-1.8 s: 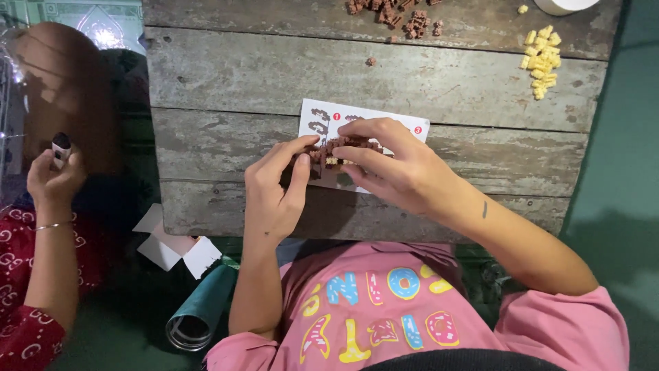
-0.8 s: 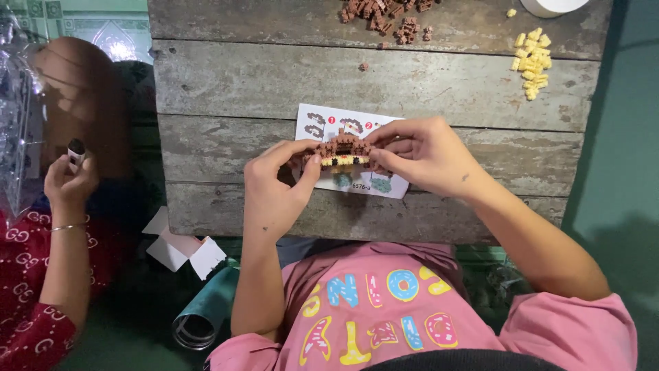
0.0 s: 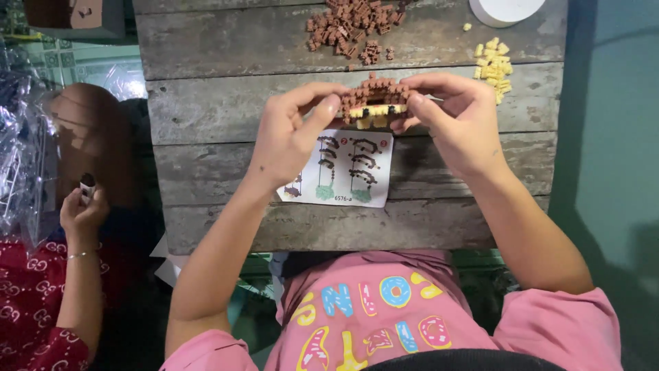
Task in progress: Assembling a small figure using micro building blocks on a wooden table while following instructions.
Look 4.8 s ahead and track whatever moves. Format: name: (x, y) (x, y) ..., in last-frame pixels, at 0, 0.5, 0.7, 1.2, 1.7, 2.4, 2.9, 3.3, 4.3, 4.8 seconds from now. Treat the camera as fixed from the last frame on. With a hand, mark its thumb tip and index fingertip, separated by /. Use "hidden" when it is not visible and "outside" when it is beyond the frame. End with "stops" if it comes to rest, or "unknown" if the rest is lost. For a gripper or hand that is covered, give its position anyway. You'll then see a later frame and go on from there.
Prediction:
left hand: (339, 101)/(347, 90) (355, 96)/(360, 88) (354, 98)/(357, 90) (355, 101)/(359, 87) (370, 125)/(355, 97) (372, 127)/(359, 102) (376, 130)/(366, 116) (380, 137)/(371, 113) (367, 126)/(355, 108) (364, 121)/(348, 111)
right hand: (410, 95)/(402, 83) (407, 89)/(402, 88) (405, 91)/(397, 90) (398, 99)/(396, 94) (384, 114)/(394, 96) (388, 119)/(400, 101) (383, 124)/(396, 109) (385, 128)/(397, 110) (399, 117)/(404, 102) (395, 112)/(407, 98)

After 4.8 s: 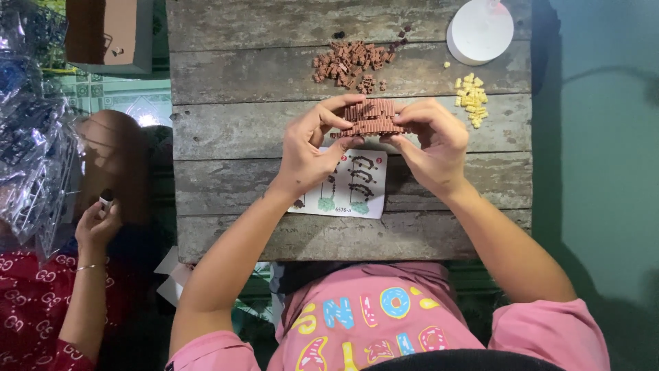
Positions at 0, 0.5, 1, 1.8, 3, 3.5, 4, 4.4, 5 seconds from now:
brown and yellow block figure: (372, 118) (371, 117) (368, 123) (366, 134) (372, 135) (362, 120) (309, 84) (290, 85) (268, 92)
left hand: (361, 138)/(347, 129) (367, 138)/(356, 118) (363, 132)/(354, 102) (341, 118)/(350, 113) (365, 155)/(359, 120) (356, 137)/(348, 99) (308, 110)/(293, 75) (298, 111)/(273, 78) (275, 102)/(256, 79)
right hand: (388, 131)/(397, 119) (386, 127)/(398, 112) (385, 133)/(392, 117) (373, 146)/(390, 114) (380, 149)/(396, 112) (386, 131)/(405, 96) (370, 159)/(370, 147) (368, 169)/(366, 149) (373, 156)/(366, 149)

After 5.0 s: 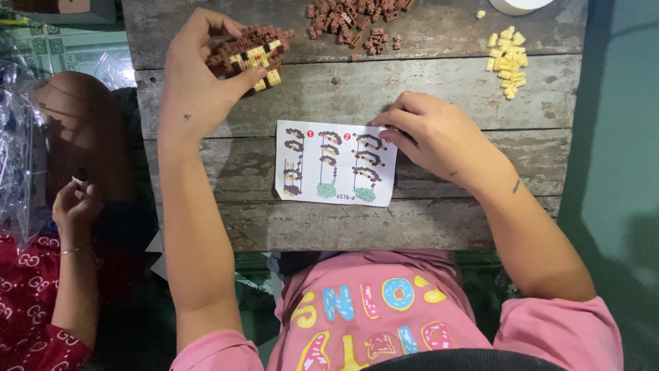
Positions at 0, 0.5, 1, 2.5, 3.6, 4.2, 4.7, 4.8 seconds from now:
brown and yellow block figure: (254, 56) (234, 48) stops
small brown block strip: hidden hidden hidden (367, 96) hidden (354, 86) (373, 90) (374, 89)
left hand: (263, 68)/(236, 39) (257, 66)/(236, 7) (321, 29)/(332, 39) (362, 96)/(363, 95) (364, 99)/(353, 102) (355, 91)/(367, 83) (371, 99)/(377, 93) (372, 97)/(377, 91)
right hand: (382, 134)/(374, 125) (384, 91)/(382, 82) (363, 45)/(369, 39) (386, 96)/(387, 99) (388, 43)/(377, 35) (385, 37)/(384, 35) (394, 84)/(391, 75) (390, 85)/(390, 77)

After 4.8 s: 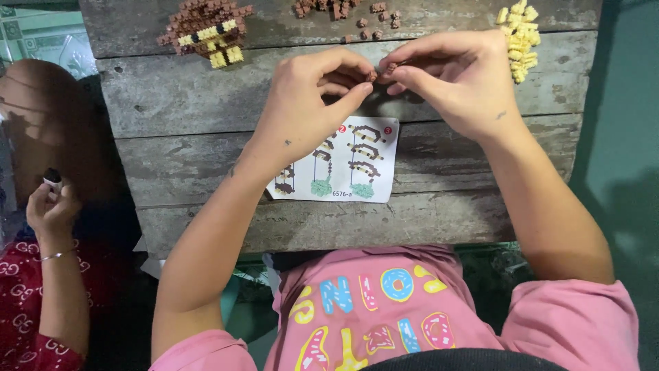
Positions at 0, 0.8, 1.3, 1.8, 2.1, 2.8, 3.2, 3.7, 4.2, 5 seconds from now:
small brown block strip: (371, 76) (373, 77) (372, 79) (362, 79) (358, 83) (356, 79) (367, 84) (366, 82) (370, 77) (362, 77)
small brown block: (391, 68) (381, 74) (378, 76) hidden hidden hidden hidden hidden hidden hidden
left hand: (369, 86)/(375, 79) (373, 91)/(374, 78) (369, 90)/(374, 77) (351, 82)/(365, 69) (347, 82)/(353, 77) (333, 85)/(352, 86) (346, 86)/(359, 80) (349, 87)/(360, 79) (350, 86)/(358, 82) (352, 98)/(352, 89)
right hand: (388, 72)/(388, 63) (379, 79)/(384, 66) (376, 80)/(381, 70) outside outside/(389, 5) (397, 80)/(393, 74) (385, 92)/(381, 89) (383, 88)/(381, 87) (384, 85)/(381, 81) (505, 8)/(497, 6)

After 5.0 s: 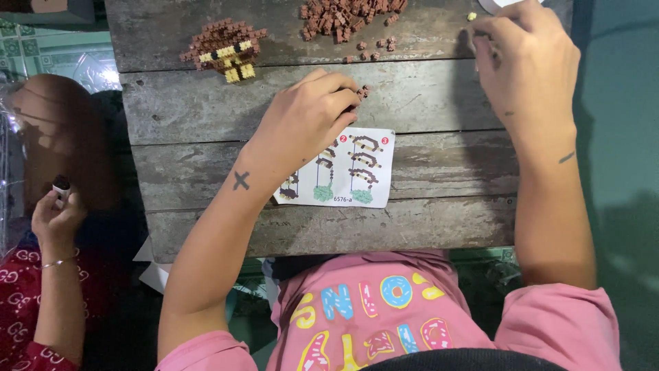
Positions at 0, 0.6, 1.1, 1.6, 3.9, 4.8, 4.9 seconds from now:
small brown block strip: (362, 94) (359, 98) (361, 94) (364, 95) (361, 71) (370, 79) (370, 80)
small yellow block: hidden hidden (391, 99) (364, 106) (367, 82) (377, 89) (377, 89)
left hand: (353, 113)/(353, 105) (350, 119)/(351, 104) (352, 112)/(355, 103) (357, 113)/(358, 99) (359, 97)/(365, 55) (369, 105)/(374, 60) (369, 106)/(373, 62)
right hand: (487, 37)/(481, 35) (471, 51)/(470, 59) (399, 105)/(396, 104) (374, 111)/(373, 112) outside (407, 71)/(413, 81) (406, 76)/(409, 86)

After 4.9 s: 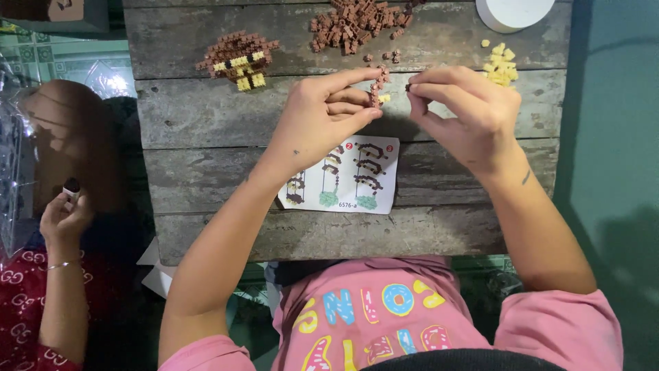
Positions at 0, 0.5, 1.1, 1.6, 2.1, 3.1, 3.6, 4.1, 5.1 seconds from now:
small brown block strip: (377, 89) (381, 90) (383, 92) (382, 92) (364, 106) (365, 101) (365, 101) (368, 108) (380, 103)
small yellow block: (384, 98) (386, 101) (387, 100) (377, 107) (369, 114) (368, 112) (367, 114) (373, 116) (380, 115)
tiny dark brown block: (409, 88) (392, 103) (385, 109) hidden hidden hidden hidden hidden hidden
left hand: (376, 114)/(381, 72) (379, 117)/(383, 73) (377, 117)/(384, 74) (376, 115)/(382, 75) (365, 121)/(370, 94) (359, 116)/(350, 127) (353, 122)/(355, 126) (362, 117)/(361, 121) (367, 122)/(373, 120)
right hand: (412, 85)/(415, 95) (394, 102)/(400, 111) (391, 108)/(394, 116) (389, 111)/(388, 111) (465, 58)/(465, 61) (462, 28)/(453, 22) unknown

